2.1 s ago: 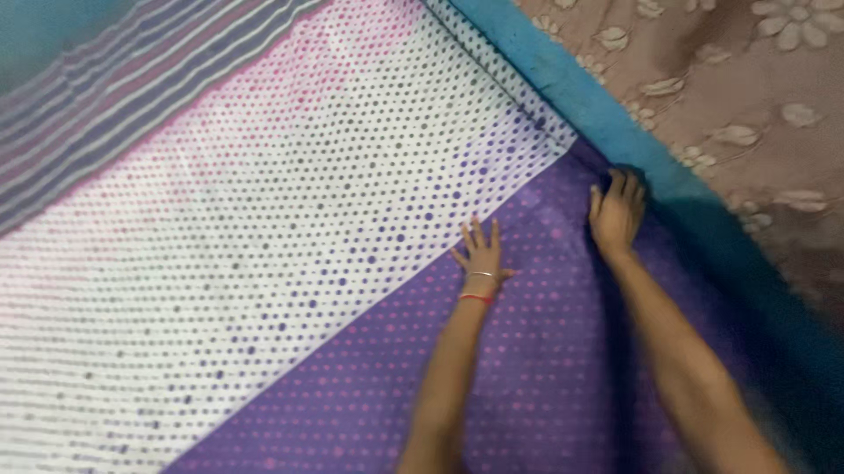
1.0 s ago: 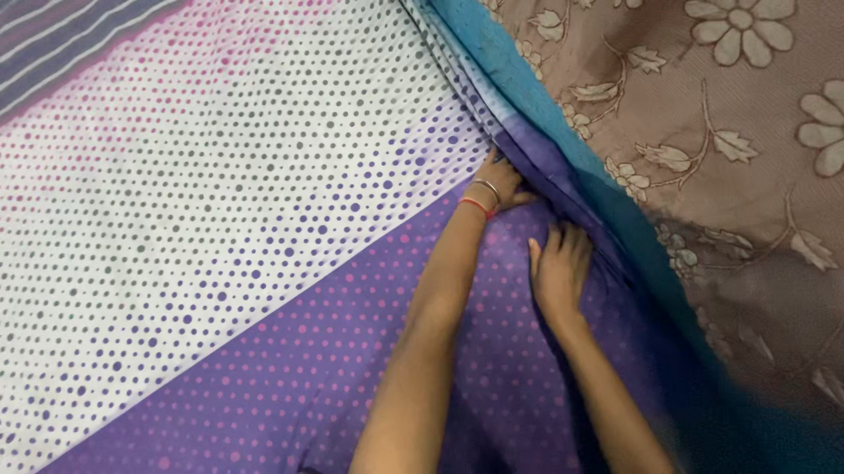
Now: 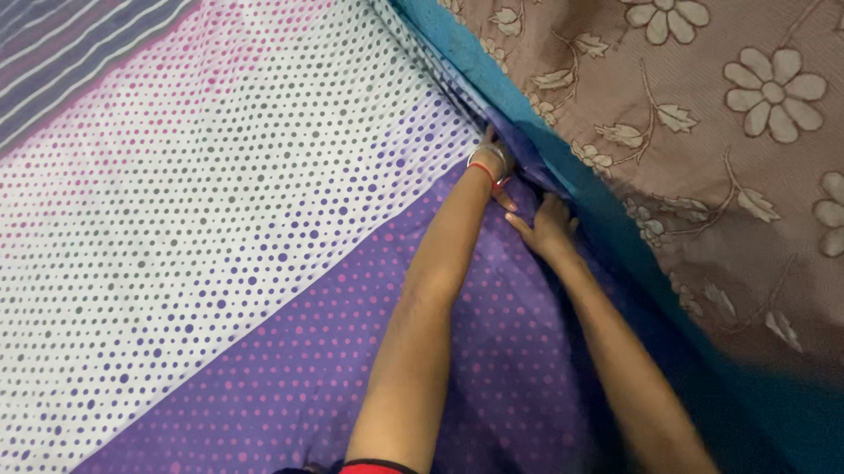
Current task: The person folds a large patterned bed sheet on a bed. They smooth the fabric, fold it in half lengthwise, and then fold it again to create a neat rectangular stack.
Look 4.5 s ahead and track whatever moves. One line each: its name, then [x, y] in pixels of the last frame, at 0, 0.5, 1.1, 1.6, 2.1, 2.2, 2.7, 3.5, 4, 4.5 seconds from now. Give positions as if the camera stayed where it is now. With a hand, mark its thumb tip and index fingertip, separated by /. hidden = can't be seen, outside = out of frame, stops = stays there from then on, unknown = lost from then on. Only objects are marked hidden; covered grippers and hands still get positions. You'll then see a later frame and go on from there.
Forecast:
purple and white polka-dot bed sheet: [303, 224] [274, 240] [286, 240] [303, 240] [256, 289] [236, 304] [252, 281] stops
left hand: [503, 206]/[514, 157] [478, 208]/[491, 160] [525, 186]/[525, 151] [541, 197]/[522, 173] [415, 180]/[396, 159] [353, 199]/[327, 178] [313, 267]/[313, 225] [293, 267]/[270, 218] [280, 266]/[277, 223] [264, 106]/[240, 104]
right hand: [507, 219]/[549, 192] [511, 213]/[519, 200] [533, 205]/[556, 203] [571, 230]/[575, 225] [585, 235]/[583, 224] [569, 226]/[575, 212] [319, 252]/[305, 232] [272, 179]/[263, 151] [321, 92]/[314, 63] [324, 87]/[322, 59]

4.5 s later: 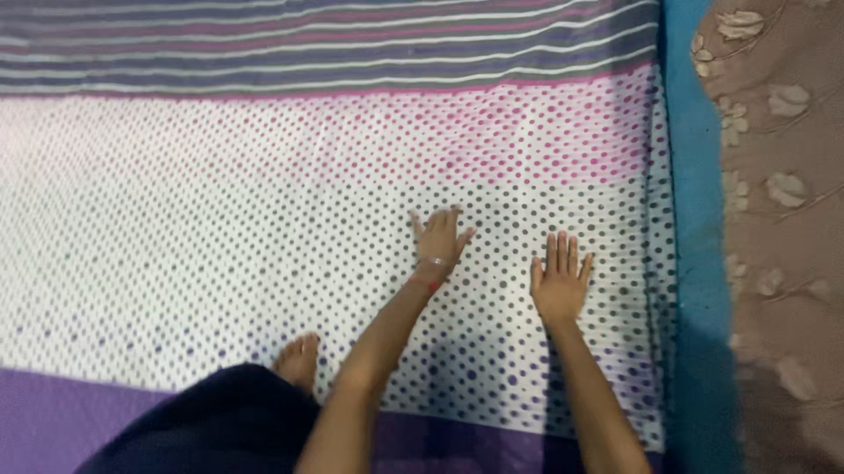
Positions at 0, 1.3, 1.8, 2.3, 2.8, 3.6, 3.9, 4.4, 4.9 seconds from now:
purple and white polka-dot bed sheet: [343, 250] [435, 217] [448, 209] [450, 204] [448, 199] [429, 201] [426, 201] [439, 200] [405, 202]
left hand: [474, 235]/[455, 212] [607, 286]/[624, 261] [613, 281]/[622, 257] [625, 275]/[642, 262] [606, 280]/[648, 259] [621, 250]/[653, 224] [613, 275]/[640, 253] [630, 307]/[644, 283] [533, 193]/[541, 162]
right hand: [537, 259]/[555, 234] [650, 305]/[664, 304] [643, 301]/[653, 302] [669, 303]/[679, 301] [599, 327]/[650, 338] [617, 318]/[624, 336] [632, 320]/[652, 341] [617, 342]/[647, 345] [640, 356]/[648, 356]

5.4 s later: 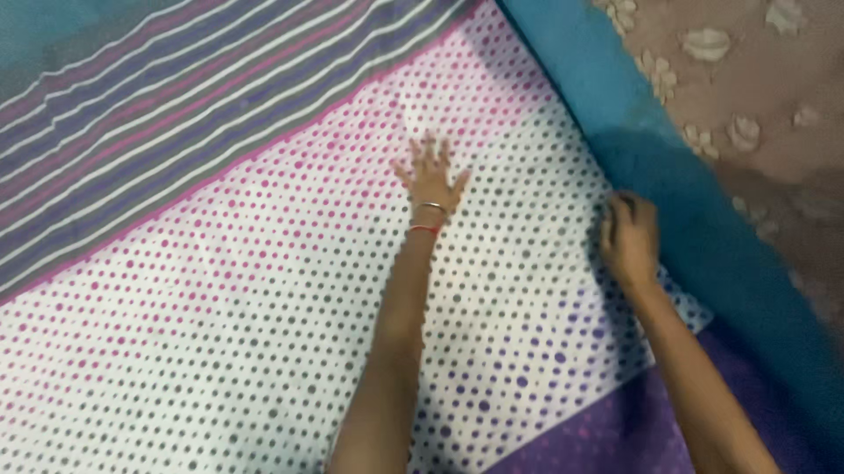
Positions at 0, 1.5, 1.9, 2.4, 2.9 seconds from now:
purple and white polka-dot bed sheet: [336, 257] [311, 233] [314, 236] [313, 231] [299, 245]
left hand: [467, 167]/[445, 133] [492, 163]/[475, 128] [440, 98]/[408, 67] [544, 136]/[541, 101] [495, 190]/[481, 154]
right hand: [609, 213]/[612, 196] [512, 120]/[524, 91] [522, 116]/[526, 97] [518, 122]/[524, 103] [515, 119]/[526, 97]

